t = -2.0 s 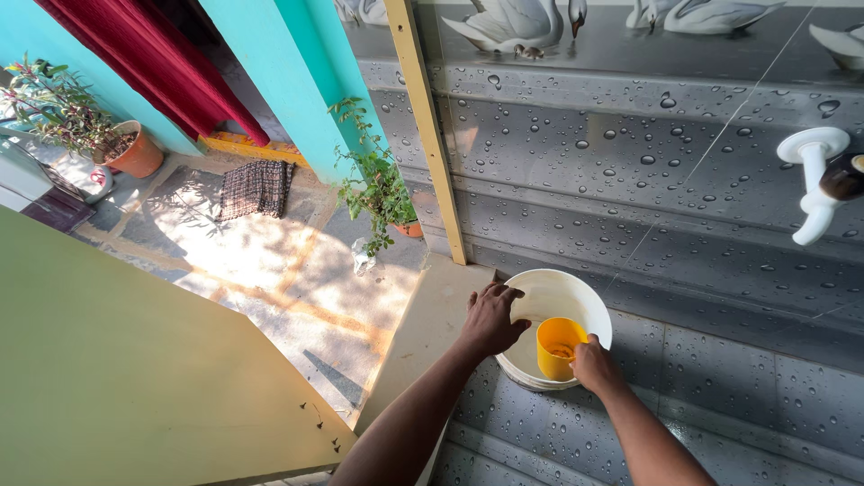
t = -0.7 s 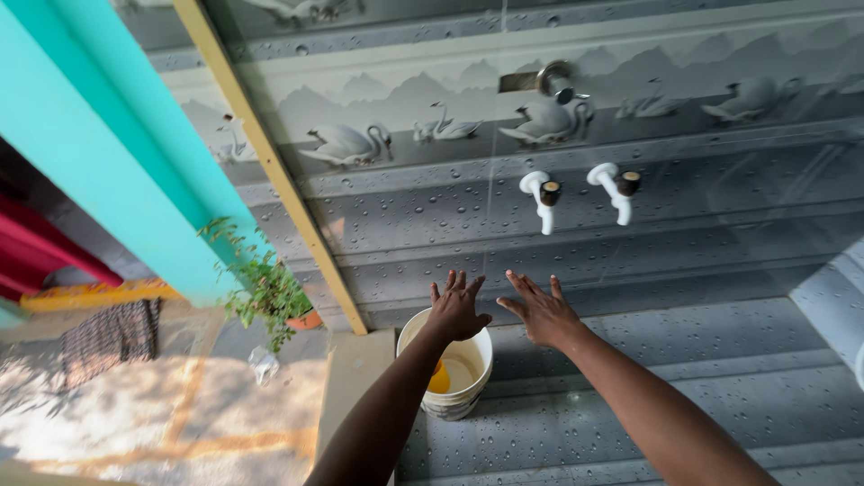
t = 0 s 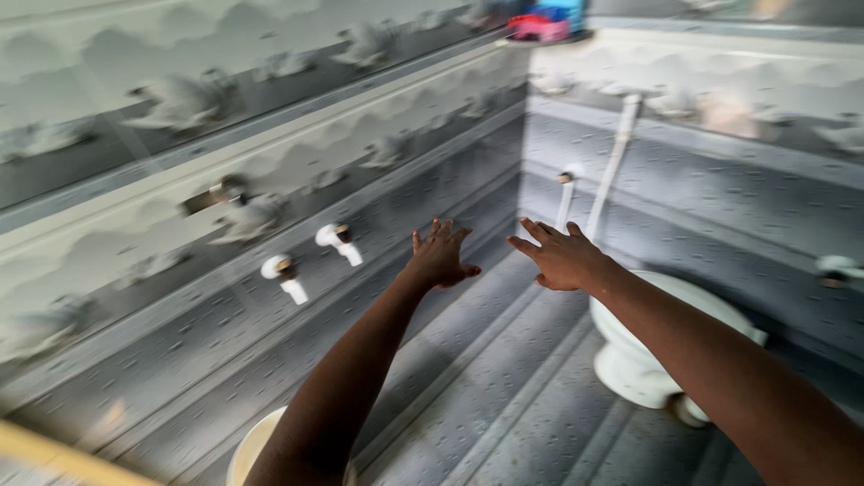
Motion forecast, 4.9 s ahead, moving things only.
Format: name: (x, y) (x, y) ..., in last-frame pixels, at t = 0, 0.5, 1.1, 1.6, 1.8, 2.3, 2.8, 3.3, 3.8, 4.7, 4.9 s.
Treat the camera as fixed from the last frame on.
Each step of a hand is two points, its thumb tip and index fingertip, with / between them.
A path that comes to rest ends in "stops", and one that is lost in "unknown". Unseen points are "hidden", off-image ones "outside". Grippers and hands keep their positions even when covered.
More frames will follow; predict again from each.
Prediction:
left hand: (480, 272)/(467, 228) (760, 253)/(765, 200) outside unknown
right hand: (538, 282)/(511, 239) (855, 288)/(841, 225) outside unknown

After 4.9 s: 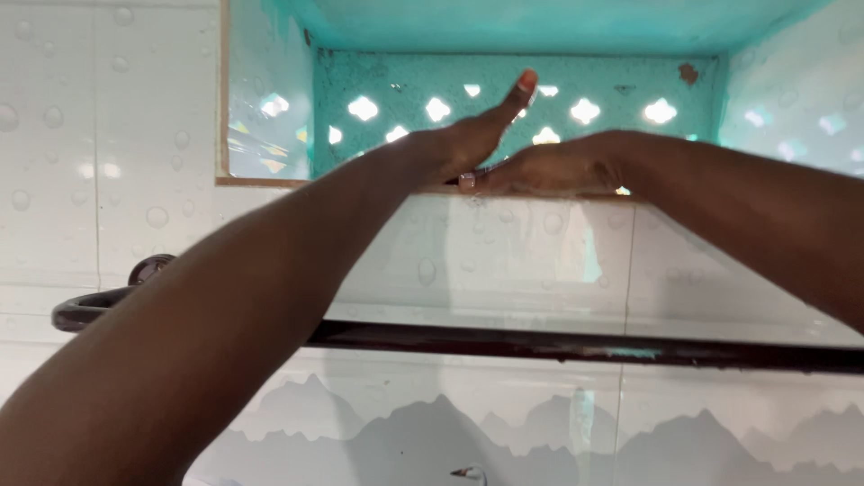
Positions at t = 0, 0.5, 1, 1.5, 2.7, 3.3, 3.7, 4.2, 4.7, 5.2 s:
left hand: (523, 86)/(523, 96) (536, 108)/(545, 101) (497, 72)/(483, 96) (372, 99)/(358, 137) (360, 80)/(363, 112) (344, 69)/(354, 119) (334, 59)/(366, 119) (398, 97)/(405, 97) (369, 74)/(392, 118) (385, 94)/(396, 134)
right hand: (471, 184)/(483, 183) (609, 187)/(620, 189) (429, 176)/(439, 188) (401, 165)/(403, 177) (367, 180)/(390, 184) (278, 179)/(279, 179) (293, 204)/(268, 180) (522, 174)/(538, 183) (340, 180)/(365, 176) (378, 193)/(353, 178)

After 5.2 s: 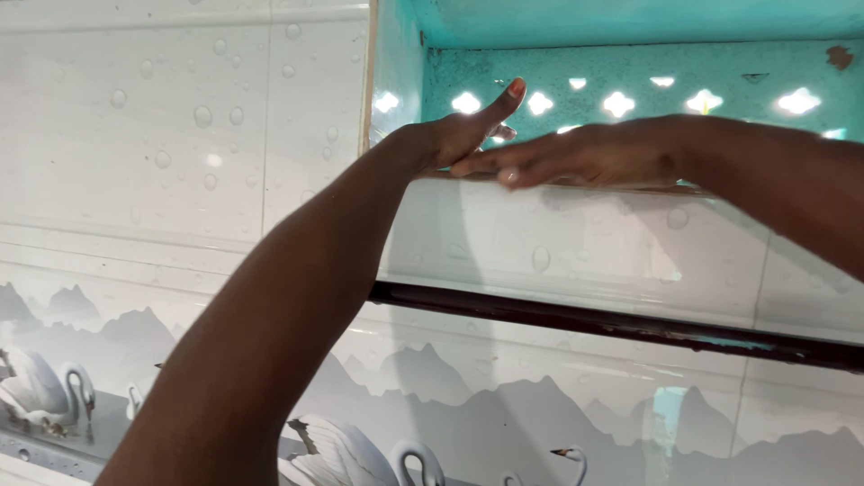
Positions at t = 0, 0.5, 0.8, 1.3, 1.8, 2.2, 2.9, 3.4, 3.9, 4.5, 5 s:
left hand: (517, 90)/(510, 127) (536, 112)/(516, 137) (474, 52)/(497, 96) (474, 59)/(479, 97) (479, 82)/(483, 86) (482, 77)/(482, 92) (460, 52)/(483, 101) (445, 52)/(463, 116) (697, 110)/(639, 120) (777, 111)/(711, 115) (750, 99)/(705, 94)
right hand: (510, 183)/(475, 169) (552, 166)/(559, 170) (504, 120)/(477, 143) (486, 161)/(484, 168) (470, 171)/(487, 170) (412, 160)/(422, 162) (420, 170)/(410, 151) (479, 148)/(475, 155) (774, 129)/(785, 110) (670, 175)/(672, 176) (750, 179)/(758, 180)

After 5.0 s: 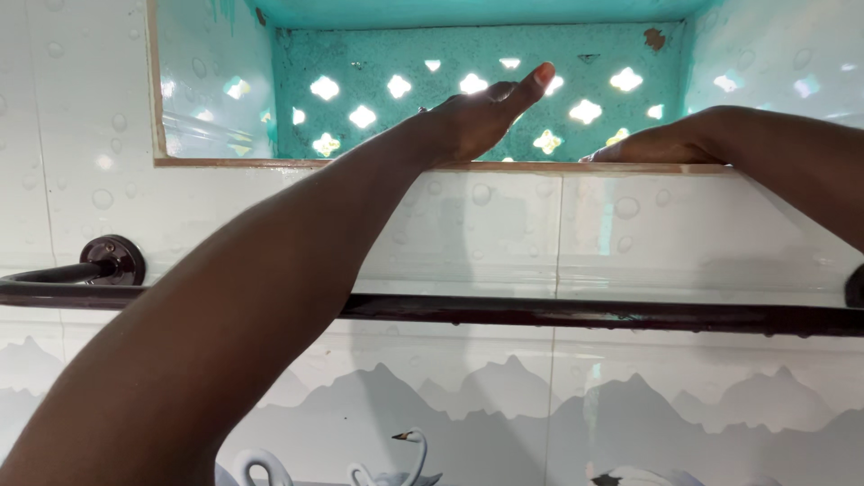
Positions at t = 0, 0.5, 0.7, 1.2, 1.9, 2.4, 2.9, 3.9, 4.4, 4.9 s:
left hand: (544, 82)/(534, 78) (523, 50)/(502, 58) (537, 54)/(527, 64) outside/(490, 33) (369, 54)/(397, 101) (290, 137)/(312, 144) (452, 245)/(432, 249) outside outside outside
right hand: (579, 158)/(597, 159) (506, 153)/(535, 140) (499, 162)/(519, 165) (359, 143)/(369, 139) (344, 228)/(326, 179) (392, 199)/(395, 200) (461, 299)/(461, 253) (597, 459)/(597, 433) outside outside

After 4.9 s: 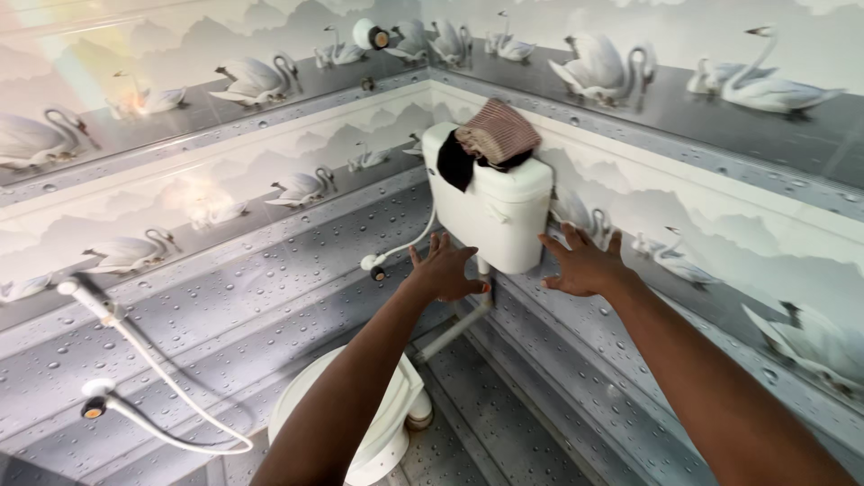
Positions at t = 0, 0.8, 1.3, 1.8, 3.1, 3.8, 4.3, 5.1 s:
red and white checked cloth: (498, 132) (492, 129) (506, 138) (499, 137) (463, 120) (469, 115) (469, 115) hidden
black cloth: (456, 162) (456, 162) (456, 162) (461, 159) (376, 29) (515, 55) (767, 129) outside
left hand: (490, 290)/(474, 246) (464, 194)/(446, 158) (459, 175)/(447, 145) (469, 149)/(466, 141) outside outside (759, 101)/(777, 32) outside
right hand: (542, 286)/(544, 235) (489, 167)/(484, 131) (479, 163)/(481, 138) (498, 140)/(495, 118) (423, 144)/(436, 106) (552, 80)/(573, 60) (851, 42)/outside outside

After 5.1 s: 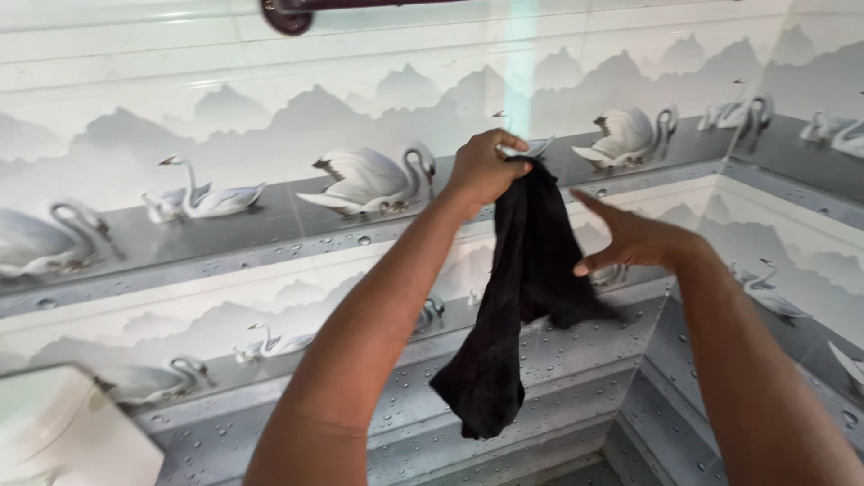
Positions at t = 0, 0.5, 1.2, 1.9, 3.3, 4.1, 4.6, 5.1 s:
black cloth: (527, 277) (541, 239) (529, 228) (616, 72) outside outside outside outside
left hand: (528, 169)/(522, 152) (539, 108)/(552, 96) (559, 189)/(557, 126) outside outside outside outside outside
right hand: (574, 276)/(580, 189) (556, 262)/(567, 239) (562, 181)/(560, 116) (594, 144)/(626, 60) outside outside outside outside

